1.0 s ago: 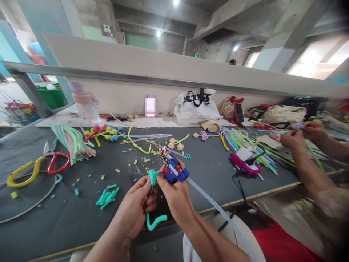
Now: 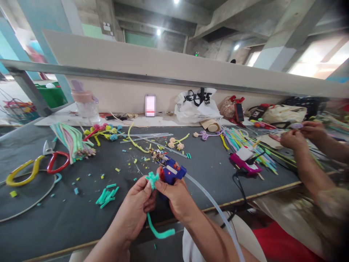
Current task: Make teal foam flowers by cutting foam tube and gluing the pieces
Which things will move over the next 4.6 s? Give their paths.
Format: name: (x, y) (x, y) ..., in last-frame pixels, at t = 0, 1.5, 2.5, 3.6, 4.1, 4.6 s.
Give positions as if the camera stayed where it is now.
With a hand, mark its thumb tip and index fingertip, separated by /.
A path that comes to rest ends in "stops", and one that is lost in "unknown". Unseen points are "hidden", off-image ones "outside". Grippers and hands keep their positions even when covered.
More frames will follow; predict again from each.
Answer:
teal foam flower with curved stem: (152, 180) (149, 176) (135, 166) stops
blue hot glue gun: (172, 170) (180, 167) (169, 182) stops
left hand: (155, 182)/(154, 187) (154, 180)/(149, 181) (135, 168)/(136, 173) (137, 168)/(135, 174) stops
right hand: (155, 182)/(160, 173) (175, 166)/(170, 170) (157, 193)/(162, 189) (161, 191)/(164, 192) (160, 192)/(162, 194) unknown

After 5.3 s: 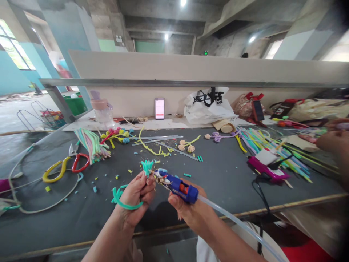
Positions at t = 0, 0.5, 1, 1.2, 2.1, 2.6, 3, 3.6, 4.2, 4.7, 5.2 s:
teal foam flower with curved stem: (147, 168) (148, 169) (149, 170) (161, 179) (173, 200) (179, 218) (185, 228) (174, 199) (170, 199) (179, 187) (175, 193)
blue hot glue gun: (179, 188) (180, 185) (193, 173) (195, 170) (189, 175) (190, 178) (189, 186) (187, 174) (185, 177) (191, 170) (186, 173)
left hand: (150, 174)/(147, 181) (149, 174)/(148, 179) (150, 176)/(151, 177) (160, 184)/(163, 185) (177, 204)/(176, 208) (185, 227)/(184, 227) (188, 233)/(188, 238) (176, 214)/(169, 211) (170, 210)/(170, 214) (170, 238)/(175, 247) (128, 185)/(129, 188)
right hand: (168, 197)/(172, 199) (169, 195)/(173, 197) (179, 177)/(177, 181) (180, 178)/(180, 173) (179, 197)/(172, 186) (189, 209)/(181, 196) (194, 221)/(183, 206) (178, 189)/(177, 183) (179, 200)/(174, 188) (185, 187)/(180, 179) (182, 193)/(178, 185)

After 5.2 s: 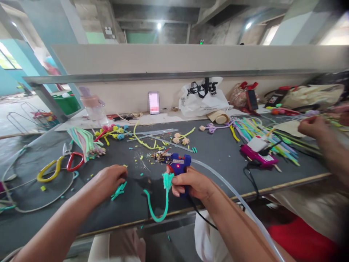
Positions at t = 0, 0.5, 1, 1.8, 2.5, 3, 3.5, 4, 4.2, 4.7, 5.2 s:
short teal foam piece: hidden (146, 180) (160, 180) hidden hidden hidden hidden hidden hidden hidden hidden
short teal foam piece: hidden hidden hidden hidden hidden hidden hidden hidden hidden (151, 186) (165, 182)
left hand: (124, 179)/(125, 181) (149, 180)/(145, 178) (159, 180)/(158, 185) (160, 178)/(160, 184) (160, 181)/(160, 178) (162, 182)/(159, 180) (143, 177)/(143, 175) (125, 182)/(124, 187) (125, 177)/(125, 181) (152, 181)/(149, 178) (162, 180)/(162, 184)
right hand: (174, 182)/(171, 175) (171, 184)/(168, 176) (171, 186)/(167, 177) (170, 185)/(165, 178) (171, 184)/(166, 179) (170, 184)/(165, 178) (170, 184)/(165, 176) (170, 184)/(165, 177) (170, 184)/(165, 177) (169, 184)/(164, 178) (168, 186)/(164, 180)

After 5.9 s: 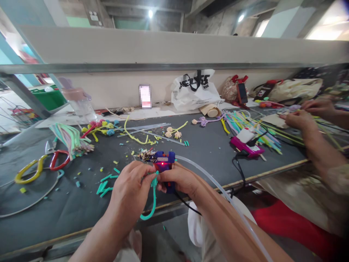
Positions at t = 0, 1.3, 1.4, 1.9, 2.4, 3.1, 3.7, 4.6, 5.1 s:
left hand: (153, 172)/(155, 173) (152, 181)/(155, 187) (148, 180)/(149, 183) (153, 180)/(144, 185) (153, 179)/(149, 186) (149, 183)/(151, 180) (147, 181)/(150, 182) (144, 182)/(150, 178) (145, 182)/(151, 179)
right hand: (157, 179)/(154, 176) (160, 178)/(155, 172) (159, 178)/(155, 171) (158, 181)/(152, 174) (159, 181)/(151, 174) (156, 178)/(154, 172) (156, 183)/(153, 177) (153, 184)/(151, 178) (153, 185)/(151, 179)

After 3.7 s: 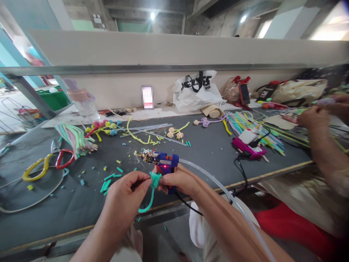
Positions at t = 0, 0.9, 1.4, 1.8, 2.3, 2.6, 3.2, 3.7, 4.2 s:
teal foam flower with curved stem: (155, 180) (155, 182) (156, 183) (156, 184) (155, 181) (155, 177) (157, 173) (143, 155) (133, 138)
blue hot glue gun: (166, 161) (166, 163) (166, 163) (166, 163) (168, 161) (169, 161) (170, 158) (180, 149) (190, 144)
left hand: (151, 180)/(153, 181) (148, 181)/(153, 177) (148, 181)/(154, 178) (151, 180)/(155, 179) (145, 179)/(147, 180) (156, 180)/(152, 182) (157, 174)/(159, 185) (139, 157)/(144, 165) (133, 139)/(142, 143)
right hand: (159, 182)/(156, 176) (156, 183)/(154, 177) (156, 184)/(154, 178) (156, 184)/(154, 178) (158, 181)/(154, 175) (158, 179)/(156, 172) (161, 174)/(159, 169) (173, 157)/(169, 155) (178, 147)/(178, 145)

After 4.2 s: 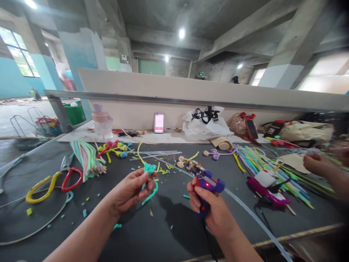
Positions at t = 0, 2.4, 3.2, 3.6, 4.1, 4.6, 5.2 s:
teal foam flower with curved stem: (149, 171) (148, 171) (148, 170) (152, 175) (150, 175) (145, 171) (137, 168)
blue hot glue gun: (207, 186) (180, 196) (187, 188) (188, 189) (185, 191) (204, 171) (184, 178)
left hand: (149, 173)/(156, 177) (147, 170)/(157, 174) (146, 170)/(156, 177) (149, 172)/(159, 181) (149, 173)/(156, 183) (143, 169)/(150, 178) (137, 167)/(143, 173)
right hand: (195, 188)/(194, 185) (163, 200)/(171, 203) (177, 192)/(170, 202) (175, 193)/(169, 204) (171, 196)/(170, 198) (187, 174)/(187, 174) (194, 185)/(186, 175)

